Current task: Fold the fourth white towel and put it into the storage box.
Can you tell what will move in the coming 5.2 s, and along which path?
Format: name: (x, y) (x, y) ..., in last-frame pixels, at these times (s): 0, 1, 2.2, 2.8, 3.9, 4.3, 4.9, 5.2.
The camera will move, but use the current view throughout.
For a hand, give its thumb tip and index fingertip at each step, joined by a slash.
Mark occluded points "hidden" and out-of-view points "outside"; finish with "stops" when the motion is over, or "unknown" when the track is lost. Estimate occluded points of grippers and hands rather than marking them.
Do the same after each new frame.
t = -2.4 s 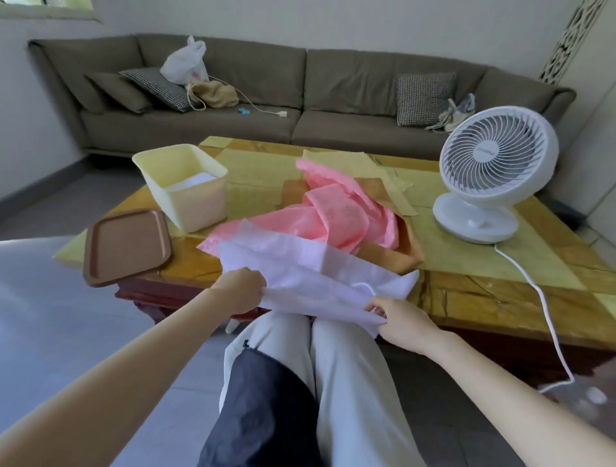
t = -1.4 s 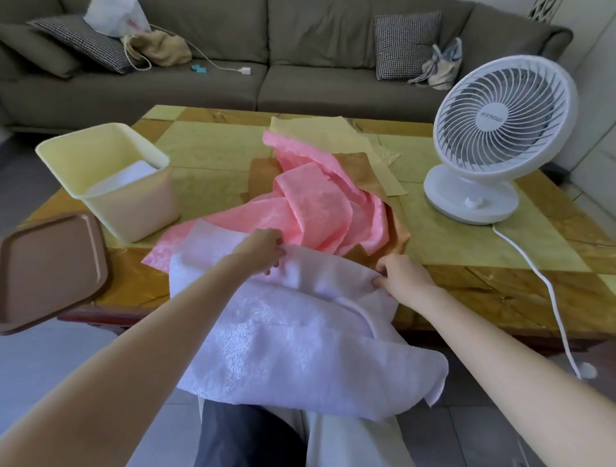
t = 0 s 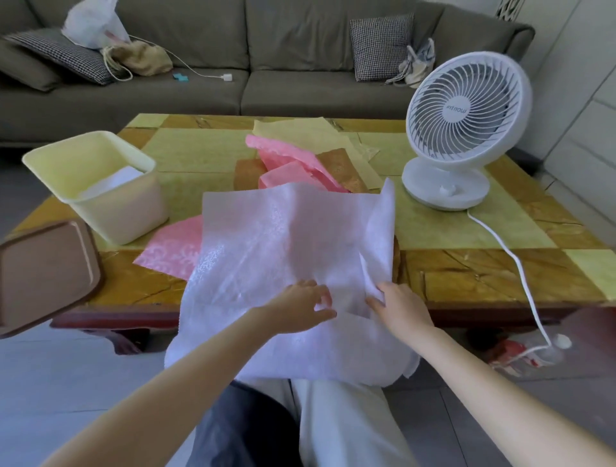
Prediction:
white patterned towel: (294, 279) (310, 285) (322, 251) (293, 259) (290, 250) (301, 249) (307, 255) (316, 259)
left hand: (334, 311)/(329, 303) (315, 318)/(305, 309) (275, 186)/(272, 185) (271, 196)/(268, 199) (240, 190)/(243, 182) (328, 260)/(329, 247) (347, 275)/(353, 259) (355, 294)/(361, 278)
right hand: (365, 294)/(376, 303) (384, 349)/(386, 303) (402, 194)/(406, 194) (298, 203)/(306, 201) (308, 195)/(306, 185) (359, 263)/(359, 253) (437, 269)/(450, 264) (440, 292)/(436, 269)

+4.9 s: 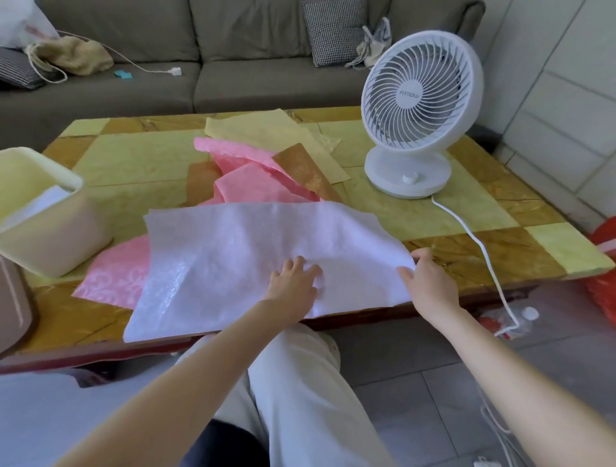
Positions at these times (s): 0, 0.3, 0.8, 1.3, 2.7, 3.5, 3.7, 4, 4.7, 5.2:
white patterned towel: (269, 265) (279, 268) (284, 267) (309, 284) (327, 267) (311, 274) (299, 274) stops
left hand: (313, 282)/(318, 264) (323, 302)/(328, 283) (287, 317)/(288, 298) (266, 319)/(257, 339) (253, 231)/(251, 221) (172, 290)/(172, 270) (239, 269)/(256, 252) (320, 271)/(328, 252) (302, 250)/(314, 240) (358, 279)/(353, 261)
right hand: (404, 265)/(417, 257) (409, 288)/(403, 265) (372, 298)/(356, 291) (404, 313)/(402, 325) (274, 276)/(265, 256) (259, 288)/(252, 263) (290, 275)/(282, 255) (391, 261)/(388, 247) (388, 238)/(395, 237) (387, 273)/(384, 260)

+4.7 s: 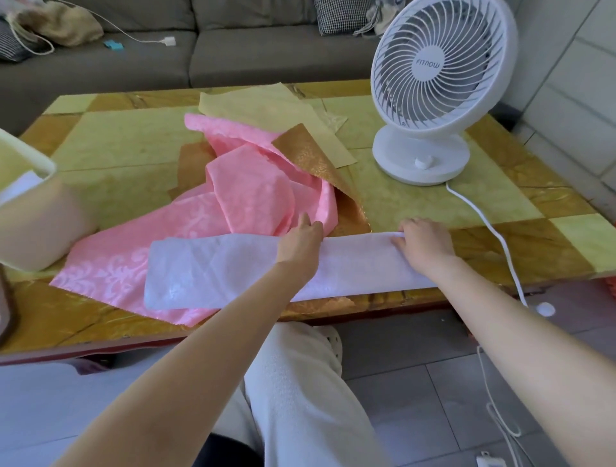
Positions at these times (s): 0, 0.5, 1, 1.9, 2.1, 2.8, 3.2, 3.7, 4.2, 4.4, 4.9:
white patterned towel: (298, 270) (298, 270) (297, 269) (269, 270) (267, 269) (249, 271) (245, 271) (257, 273) (250, 273) (253, 272) (262, 272)
left hand: (301, 244)/(314, 232) (362, 277)/(357, 256) (375, 288)/(363, 256) (315, 250)/(313, 258) (288, 253)/(287, 262) (265, 267)/(260, 262) (265, 270)/(257, 256) (176, 275)/(160, 261) (169, 276)/(157, 287) (154, 264)/(153, 267) (241, 247)/(243, 239)
right hand: (396, 230)/(404, 230) (394, 270)/(392, 255) (423, 268)/(458, 269) (354, 282)/(345, 263) (366, 284)/(363, 264) (355, 288)/(344, 269) (341, 304)/(322, 277) (245, 318)/(246, 279) (230, 312)/(223, 281) (224, 308)/(221, 282) (255, 251)/(240, 257)

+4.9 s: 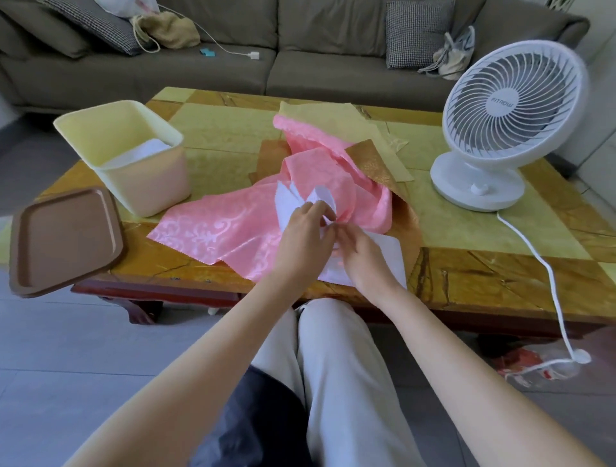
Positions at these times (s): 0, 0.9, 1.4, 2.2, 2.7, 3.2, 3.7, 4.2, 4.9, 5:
white patterned towel: (339, 246) (346, 255) (363, 255) (382, 252) (380, 261) (384, 255) (381, 262) (368, 261) (383, 275) (382, 277)
left hand: (327, 221)/(329, 215) (336, 246)/(307, 224) (350, 252)/(350, 231) (364, 268)/(359, 235) (361, 290)/(368, 268) (348, 271)/(360, 268) (362, 286)/(366, 281) (329, 275)/(330, 259) (352, 271)/(346, 265) (351, 280)/(344, 265)
right hand: (337, 227)/(321, 230) (368, 254)/(360, 263) (389, 255)/(369, 250) (413, 254)/(413, 248) (426, 264)/(423, 260) (428, 251)/(422, 249) (402, 269)/(388, 237) (371, 258)/(386, 240) (405, 276)/(434, 259) (405, 280)/(424, 275)

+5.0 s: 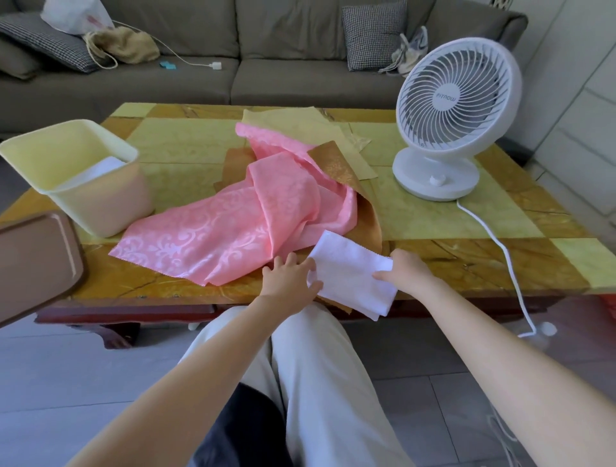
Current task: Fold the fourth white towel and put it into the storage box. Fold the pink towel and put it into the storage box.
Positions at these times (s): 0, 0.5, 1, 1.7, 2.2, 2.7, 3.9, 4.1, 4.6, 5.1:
white patterned towel: (350, 273) (350, 278) (260, 182) (52, 108) (88, 166) stops
pink patterned towel: (225, 223) (225, 223) (225, 223) (225, 223) (225, 223) (225, 223) (248, 242) (251, 242) (246, 247) (211, 218)
left hand: (319, 279)/(312, 265) (312, 276)/(311, 262) (189, 217)/(194, 203) (74, 180)/(83, 177) (71, 182)/(81, 180) (67, 183)/(79, 177) (270, 268)/(270, 248) (294, 251)/(292, 232) (257, 209)/(261, 217) (173, 187)/(167, 152)
right hand: (373, 274)/(391, 266) (365, 263)/(386, 256) (264, 144)/(278, 154) (65, 77)/(76, 81) (116, 157)/(125, 162) (136, 159)/(113, 162) (333, 237)/(325, 246) (327, 226)/(324, 232) (295, 180)/(302, 199) (237, 215)/(228, 180)

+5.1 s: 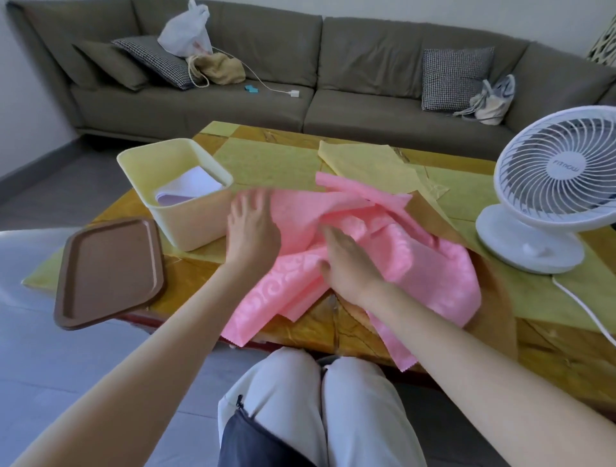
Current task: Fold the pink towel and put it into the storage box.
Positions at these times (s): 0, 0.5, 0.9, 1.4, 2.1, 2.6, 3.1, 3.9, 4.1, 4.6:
pink patterned towel: (284, 250) (284, 259) (315, 271) (291, 280) (277, 272) (275, 257) (308, 242) (385, 315) (382, 322) (373, 341)
pink patterned towel: (424, 265) (437, 257) (436, 266) stops
left hand: (264, 221)/(265, 187) (302, 292)/(304, 285) (331, 232)/(333, 235) (289, 237)/(293, 242) (283, 296)/(278, 289) (280, 283)/(271, 260) (325, 253)/(319, 254) (433, 331)/(432, 333) (390, 359)/(389, 356) (338, 410)/(349, 366)
right hand: (321, 259)/(317, 222) (403, 299)/(412, 305) (339, 275)/(352, 240) (308, 291)/(332, 244) (325, 295)/(317, 275) (332, 258)/(328, 262) (430, 208)/(423, 203) (514, 325)/(485, 312) (414, 380)/(403, 365) (405, 418)/(391, 398)

